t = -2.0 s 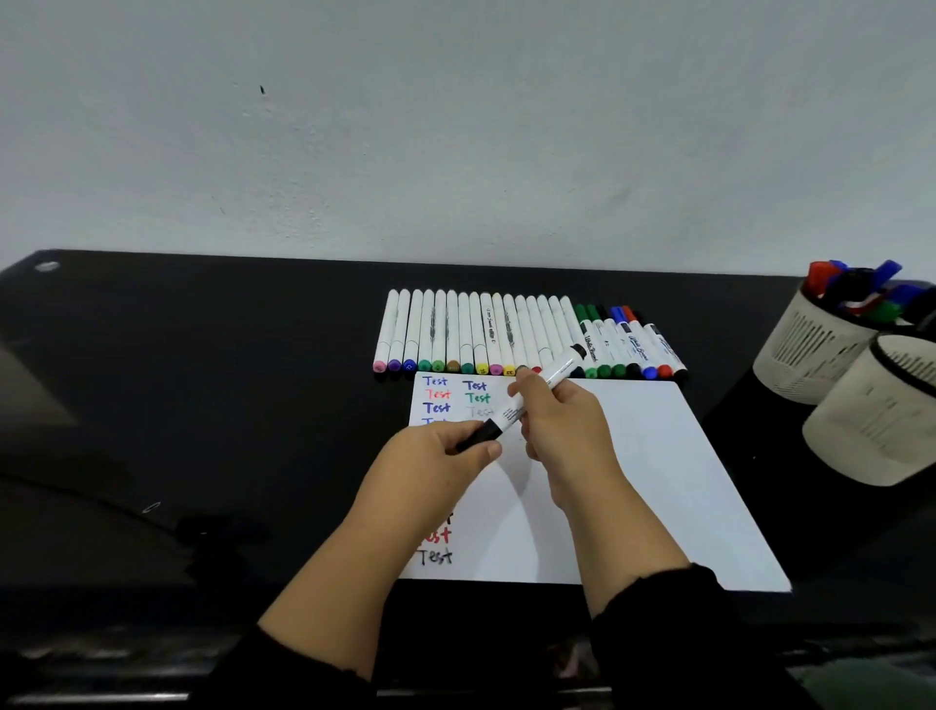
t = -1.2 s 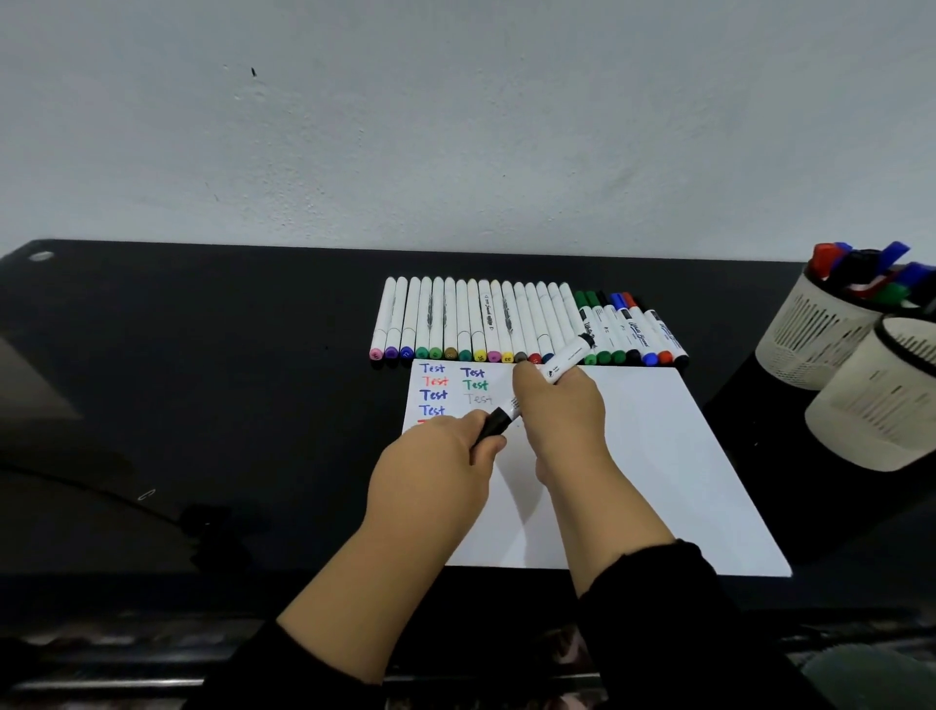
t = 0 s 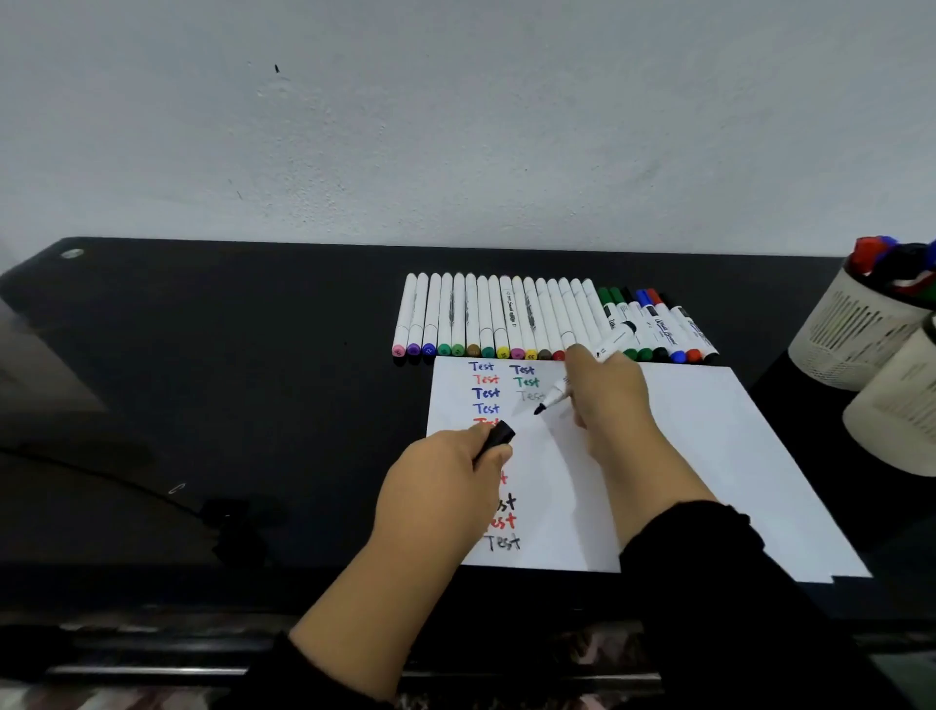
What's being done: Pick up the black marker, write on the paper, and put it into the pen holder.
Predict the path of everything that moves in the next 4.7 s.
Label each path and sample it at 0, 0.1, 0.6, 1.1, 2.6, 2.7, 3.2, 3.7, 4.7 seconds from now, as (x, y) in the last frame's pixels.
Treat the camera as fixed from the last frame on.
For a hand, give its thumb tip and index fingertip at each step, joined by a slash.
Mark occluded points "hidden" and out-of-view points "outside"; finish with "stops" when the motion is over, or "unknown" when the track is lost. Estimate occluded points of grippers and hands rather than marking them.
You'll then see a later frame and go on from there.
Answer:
black whiteboard marker: (584, 369) (580, 371) (566, 368) (571, 359) (562, 374) (564, 373) (568, 372) (573, 370) (547, 373)
black marker cap: (496, 438) (497, 432) (483, 424) (478, 416) (469, 413) (469, 413) (471, 414) (470, 417) (483, 405)
left hand: (504, 426)/(492, 400) (505, 424)/(495, 407) (488, 415)/(475, 394) (485, 410)/(477, 391) (478, 409)/(469, 385) (478, 409)/(469, 385) (480, 410)/(468, 383) (478, 413)/(468, 387) (500, 406)/(496, 373)
right hand: (574, 354)/(576, 369) (571, 362)/(569, 376) (556, 347)/(555, 366) (527, 346)/(550, 347) (533, 371)/(559, 386) (535, 369)/(558, 385) (541, 376)/(567, 386) (548, 368)/(569, 385) (531, 325)/(542, 368)

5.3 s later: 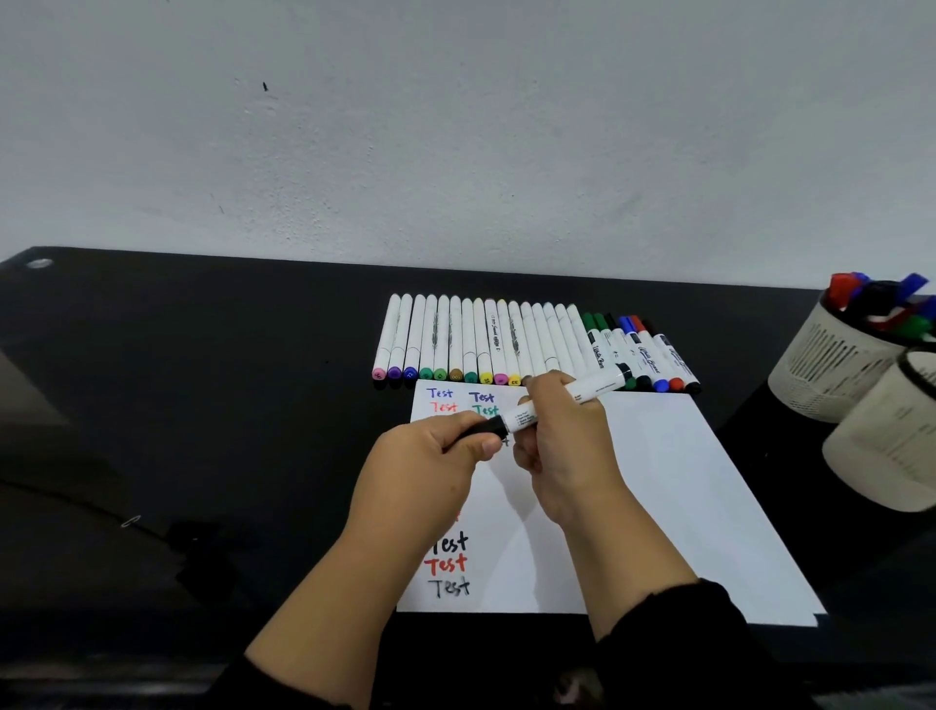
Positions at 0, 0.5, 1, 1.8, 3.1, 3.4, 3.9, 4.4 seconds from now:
black whiteboard marker: (544, 405) (534, 388) (646, 359) (919, 313) (847, 304) stops
black marker cap: (486, 429) (480, 424) (616, 372) (932, 299) (846, 294) (849, 292) stops
left hand: (487, 426)/(493, 406) (494, 419)/(506, 404) (615, 349)/(623, 341) (676, 396)/(647, 346) (674, 394)/(643, 344) stops
right hand: (527, 388)/(532, 394) (544, 346)/(538, 383) (651, 383)/(652, 366) (917, 299)/(919, 301) (878, 300)/(877, 296) (877, 290)/(872, 291) (724, 355)/(717, 357) (689, 371)/(702, 386)

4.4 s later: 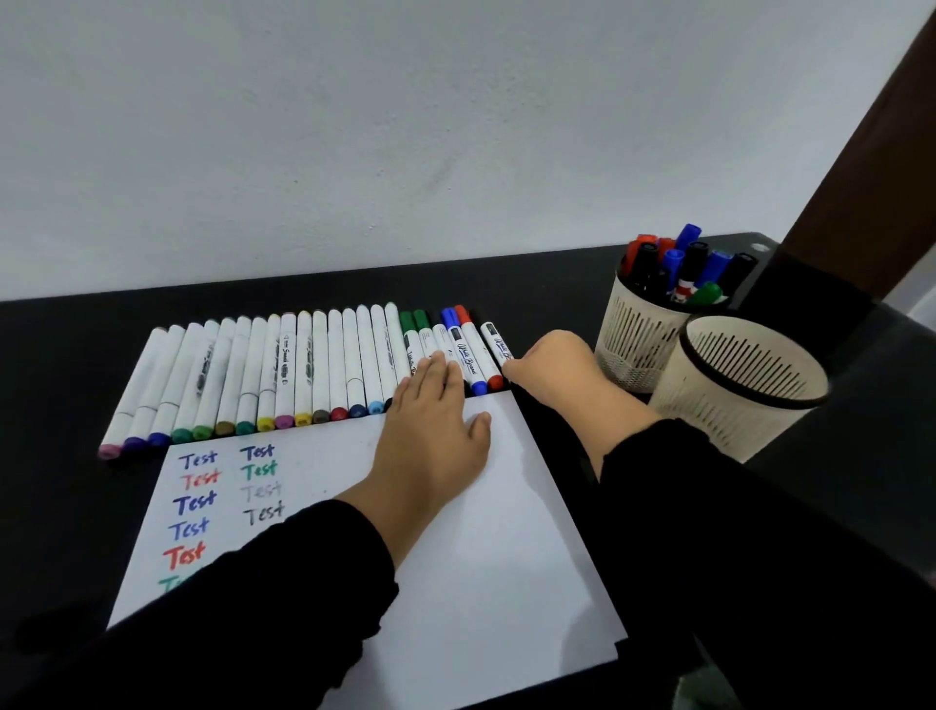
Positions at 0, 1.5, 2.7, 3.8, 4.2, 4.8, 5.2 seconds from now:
black whiteboard marker: (496, 344) (310, 463) (312, 465) (271, 465) (362, 429) (317, 452) (310, 480)
black marker cap: (478, 315) (286, 498) (290, 507) (257, 513) (246, 513) (221, 500) (221, 495)
left hand: (482, 396)/(449, 343) (249, 521)/(250, 473) (253, 534)/(267, 511) (203, 547)/(208, 573) (197, 539)/(219, 513) (164, 527)/(181, 492) (163, 525)/(175, 489)
right hand: (509, 363)/(523, 377) (254, 441)/(249, 477) (290, 446)/(275, 481) (255, 450)/(242, 484) (325, 416)/(315, 450) (236, 445)/(259, 476) (263, 485)/(283, 507)

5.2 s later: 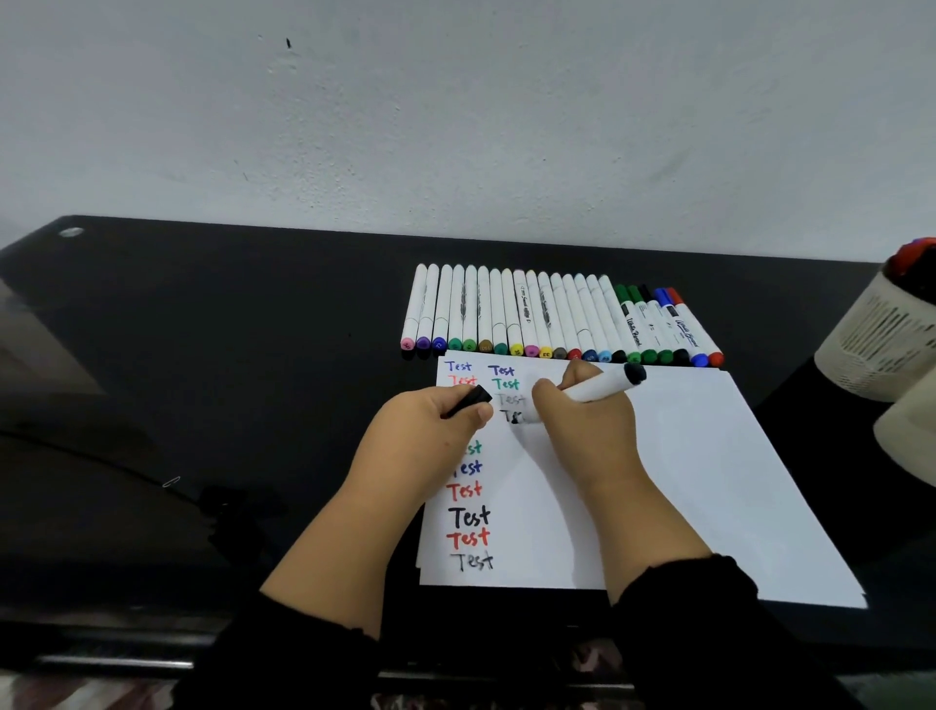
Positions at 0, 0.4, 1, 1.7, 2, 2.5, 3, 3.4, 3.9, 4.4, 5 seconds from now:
black whiteboard marker: (582, 392) (579, 394) (584, 392) (594, 390) (596, 389) (626, 379) (596, 382) (606, 388) (606, 378) (639, 356) outside
black marker cap: (469, 400) (472, 402) (475, 402) (478, 404) (478, 408) (503, 415) (504, 405) (530, 407) (537, 395) (593, 365) outside
left hand: (483, 395)/(476, 376) (487, 396)/(483, 378) (490, 396)/(486, 377) (493, 399)/(490, 380) (499, 402)/(488, 376) (523, 424)/(523, 391) (533, 410)/(527, 385) (543, 407)/(559, 390) (543, 392)/(560, 368) (594, 359)/(609, 346) (781, 383)/(745, 345)
right hand: (545, 388)/(578, 402) (543, 389)/(573, 403) (546, 391)/(580, 406) (560, 393)/(592, 404) (564, 393)/(593, 401) (568, 367)/(607, 383) (561, 334)/(557, 376) (572, 372)/(599, 380) (582, 341)/(578, 365) (644, 372)/(651, 329) outside

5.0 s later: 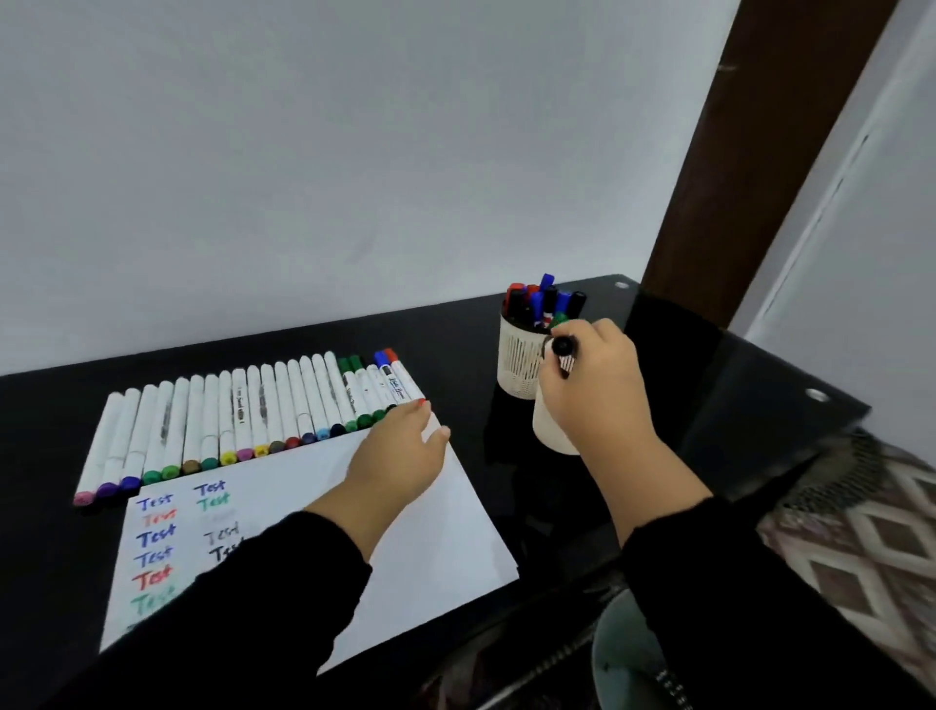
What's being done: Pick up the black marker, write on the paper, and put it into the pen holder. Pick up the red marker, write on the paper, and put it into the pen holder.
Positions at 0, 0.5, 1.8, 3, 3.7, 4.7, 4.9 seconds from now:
black whiteboard marker: (565, 354) (569, 342) hidden (591, 366) (591, 366) hidden hidden
black marker cap: (563, 345) (573, 315) hidden (597, 358) (597, 358) hidden hidden
red whiteboard marker: (405, 378) (405, 378) (405, 378) (420, 376) (375, 432) (271, 476) (271, 474)
red marker cap: (390, 354) (390, 354) (390, 354) (401, 360) (340, 453) (239, 523) (245, 522)
left hand: (445, 419)/(426, 392) (452, 448)/(425, 410) (411, 464)/(386, 416) (397, 462)/(371, 416) (331, 438)/(322, 403) (224, 523)/(211, 480) (224, 522)/(215, 484)
right hand: (553, 351)/(557, 332) (553, 348)/(573, 362) (502, 330)/(521, 337) (429, 379)/(416, 373) (426, 398)/(393, 398) (244, 444)/(235, 490) (228, 454)/(230, 496)

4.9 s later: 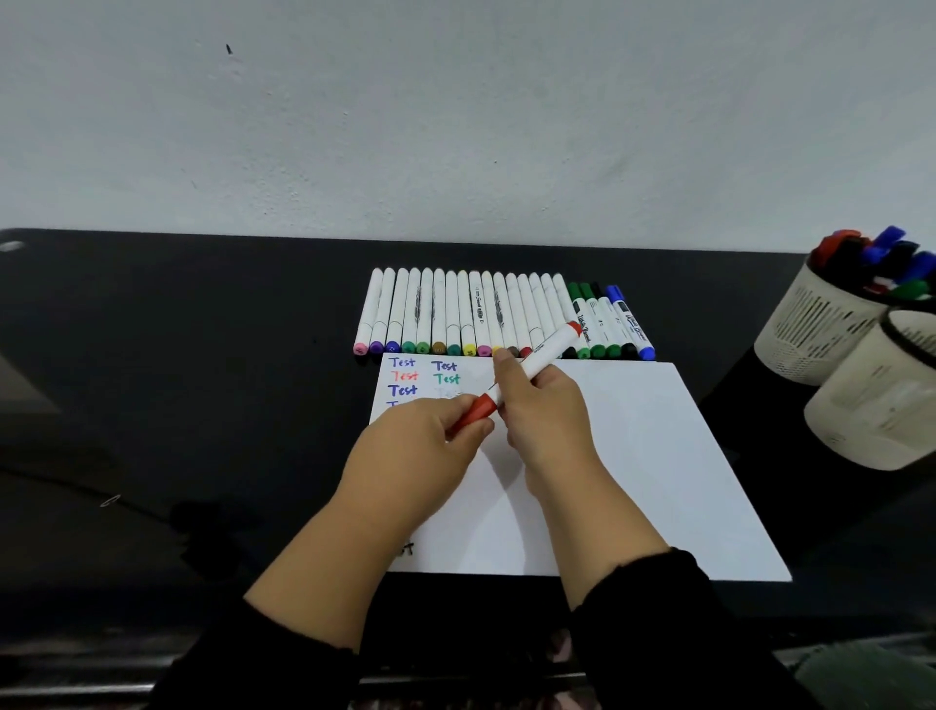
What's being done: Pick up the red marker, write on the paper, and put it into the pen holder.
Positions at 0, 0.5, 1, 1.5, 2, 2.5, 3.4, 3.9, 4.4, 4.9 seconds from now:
red whiteboard marker: (521, 375) (517, 374) (498, 379) (486, 379) (477, 380) (529, 358) (525, 386) (505, 399) (511, 397) (513, 397)
red marker cap: (474, 413) (476, 417) (458, 423) (446, 421) (436, 423) (392, 421) (402, 402) stops
left hand: (487, 405)/(473, 369) (479, 413)/(488, 437) (466, 419)/(463, 406) (456, 409)/(445, 378) (450, 408)/(438, 378) (407, 416)/(415, 449) (415, 392)/(428, 399) (416, 396)/(429, 408) (420, 396)/(429, 420) (418, 395)/(429, 410)
right hand: (497, 343)/(493, 383) (499, 356)/(493, 385) (481, 367)/(475, 388) (468, 368)/(461, 390) (458, 370)/(456, 392) (513, 356)/(506, 368) (476, 379)/(503, 399) (461, 392)/(489, 411) (468, 395)/(497, 414) (475, 394)/(504, 413)

